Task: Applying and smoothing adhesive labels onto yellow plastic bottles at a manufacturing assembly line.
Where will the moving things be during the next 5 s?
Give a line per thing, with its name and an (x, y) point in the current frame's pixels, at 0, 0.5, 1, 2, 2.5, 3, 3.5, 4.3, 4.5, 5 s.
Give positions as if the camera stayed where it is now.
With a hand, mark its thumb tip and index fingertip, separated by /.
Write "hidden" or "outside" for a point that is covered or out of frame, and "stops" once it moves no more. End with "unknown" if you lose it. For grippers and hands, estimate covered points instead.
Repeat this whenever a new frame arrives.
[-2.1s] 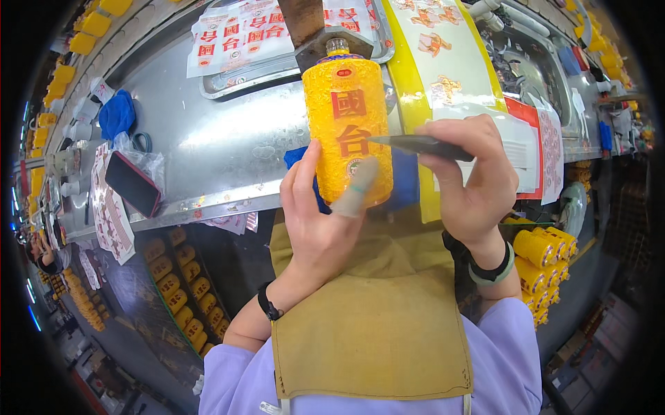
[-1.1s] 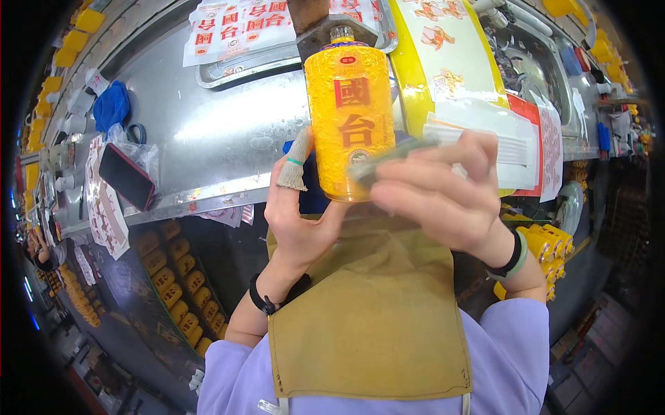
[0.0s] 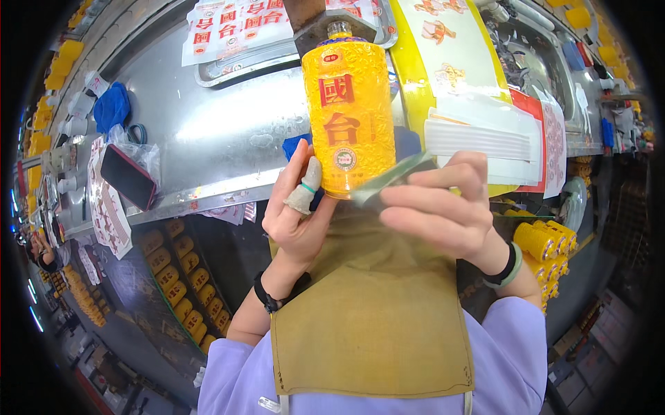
yellow bottle: (349, 117) (352, 118) (352, 118) (350, 123) (347, 122) (349, 120) (346, 134) (350, 118) stops
green and black scraper: (395, 179) (358, 196) (366, 226) hidden hidden (489, 59) (346, 110) (414, 101) (424, 106) (424, 114)
horse decal: (437, 32) (437, 32) (437, 32) (446, 39) (476, 52) (469, 45) (332, 102) (348, 102) (351, 100) (356, 108)
left hand: (335, 184)/(318, 158) (344, 180)/(309, 142) (341, 194)/(335, 168) (369, 187)/(308, 117) (361, 186)/(306, 120) (363, 184)/(307, 118) (316, 132)/(271, 77) (316, 92)/(302, 60) (312, 92)/(305, 65) (340, 110)/(302, 64)
right hand: (403, 210)/(392, 201) (377, 210)/(357, 205) (406, 203)/(398, 205) (462, 66)/(449, 43) (481, 52)/(490, 57) (481, 52)/(471, 39) (346, 90)/(341, 77) (367, 92)/(382, 96) (379, 96)/(390, 102) (375, 115)/(391, 103)

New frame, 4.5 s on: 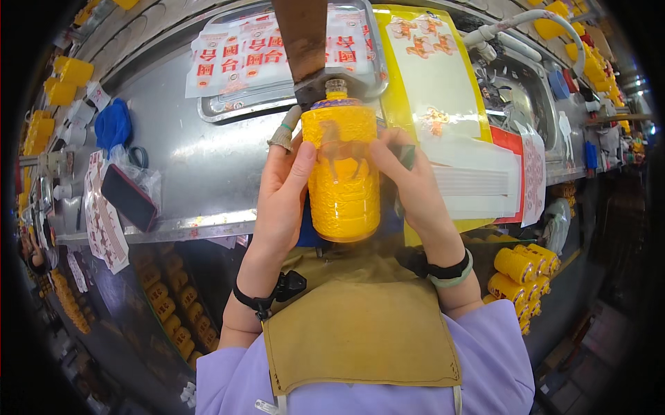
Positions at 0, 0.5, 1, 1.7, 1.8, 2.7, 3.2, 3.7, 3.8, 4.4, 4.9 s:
horse decal: (342, 151) (347, 159) (351, 158) (350, 163) (351, 163) (350, 160) (350, 164) (344, 164) (340, 165) stops
left hand: (307, 143)/(301, 111) (332, 162)/(299, 111) (334, 162)/(307, 111) (323, 163)/(300, 117) (323, 163)/(301, 117) (339, 182)/(303, 123) (344, 186)/(310, 128) (337, 184)/(308, 127) (331, 183)/(307, 127) (331, 183)/(307, 129) (351, 188)/(319, 127)
right hand: (367, 148)/(376, 151) (362, 165)/(377, 152) (365, 165)/(377, 150) (367, 163)/(379, 153) (367, 164)/(379, 153) (371, 154)/(382, 146) (366, 163)/(379, 147) (376, 150)/(377, 149) (383, 141)/(376, 146) (357, 156)/(371, 153) (397, 145)/(391, 130)

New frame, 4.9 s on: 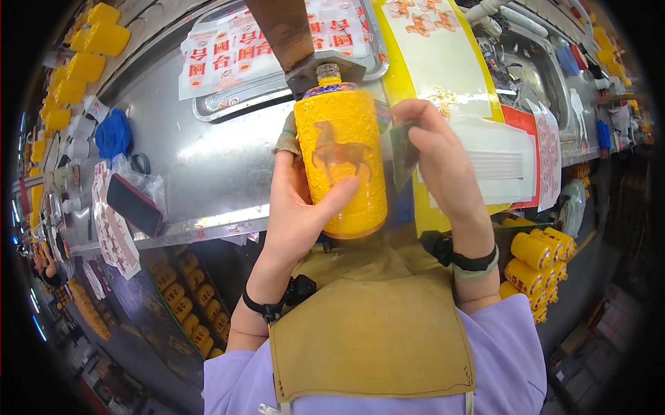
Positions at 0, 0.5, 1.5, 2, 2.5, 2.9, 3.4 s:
green and black scraper: (403, 151) (338, 145) (363, 174) (438, 138) (405, 135) (399, 139) (400, 140)
left hand: (354, 181)/(317, 117) (369, 173)/(329, 136) (361, 226)/(300, 153) (378, 231)/(360, 152) (290, 188)/(306, 124) (315, 140)/(297, 98) (317, 142)/(302, 101)
right hand: (403, 131)/(395, 115) (363, 117)/(331, 104) (378, 220)/(363, 220) (450, 126)/(461, 98) (378, 139)/(390, 115) (346, 147)/(377, 124) (347, 148)/(379, 126)

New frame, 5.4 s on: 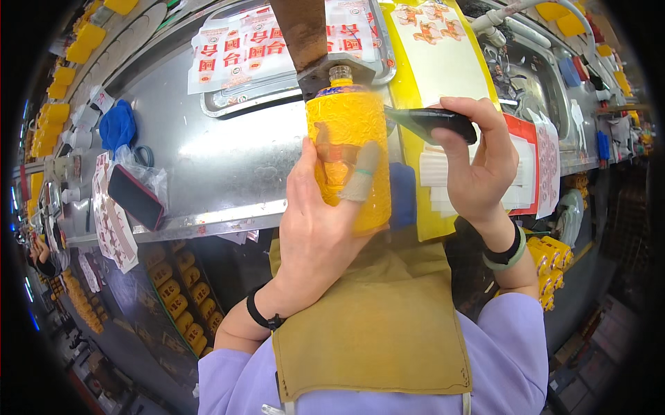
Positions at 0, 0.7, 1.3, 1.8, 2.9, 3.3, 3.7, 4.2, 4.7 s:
green and black scraper: (430, 123) (368, 164) (352, 110) (399, 96) (384, 130) (339, 198) (364, 197) (369, 186) (386, 74)
horse decal: (337, 154) (337, 147) (363, 145) (350, 146) (349, 146) (357, 144) (344, 146) (343, 145) (351, 145)
left hand: (378, 222)/(370, 149) (367, 212)/(314, 149) (372, 214)/(309, 154) (366, 215)/(308, 149) (370, 214)/(310, 140) (369, 212)/(312, 147) (353, 214)/(312, 149) (354, 209)/(311, 146) (349, 213)/(301, 152)
right hand: (428, 127)/(442, 103) (387, 200)/(367, 194) (369, 129)/(355, 108) (395, 100)/(401, 73) (381, 131)/(369, 101) (358, 222)/(334, 215) (380, 198)/(368, 200) (385, 206)/(367, 208) (379, 87)/(383, 59)

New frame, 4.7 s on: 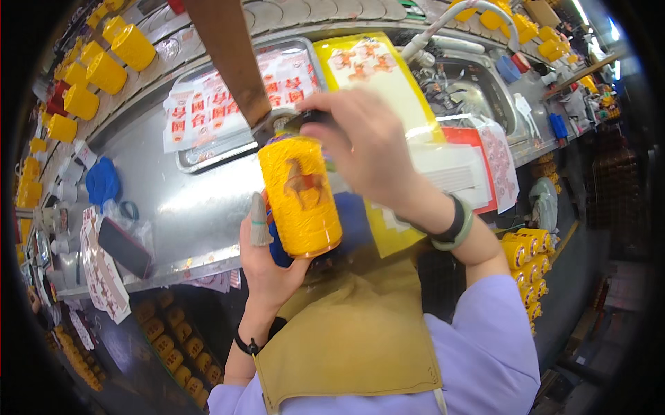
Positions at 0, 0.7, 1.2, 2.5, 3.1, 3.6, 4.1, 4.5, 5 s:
green and black scraper: (315, 120) (453, 94) (451, 95) (363, 213) stops
left hand: (313, 243)/(262, 194) (327, 242)/(269, 186) (323, 244)/(274, 199) (303, 219)/(266, 179) (305, 226)/(270, 185) (307, 226)/(270, 185) unknown
right hand: (312, 131)/(310, 109) (442, 99)/(450, 92) (445, 103)/(452, 101) (325, 220)/(338, 207) stops

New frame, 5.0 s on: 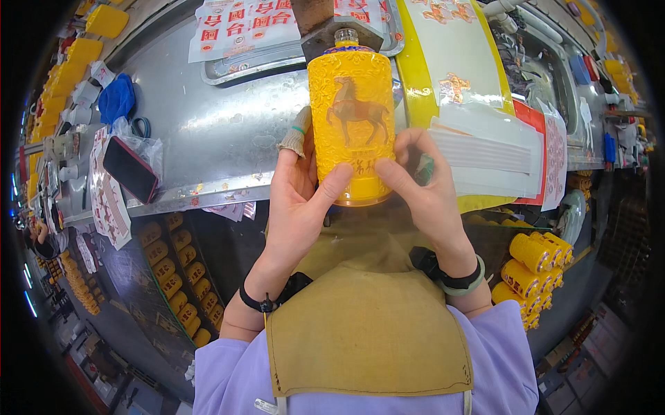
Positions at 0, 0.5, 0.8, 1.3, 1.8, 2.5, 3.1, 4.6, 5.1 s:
green and black scraper: (424, 168) (424, 169) (425, 167) (379, 145) (378, 184) (396, 197) (396, 191) (392, 190) (397, 192)
right hand: (373, 167)/(392, 151) (373, 166)/(393, 153) (377, 165)/(395, 150) (408, 141)/(378, 113) (389, 223)/(365, 217) (397, 177)/(399, 161) (402, 175)/(406, 159) (392, 170)/(395, 158) (400, 173)/(404, 160)

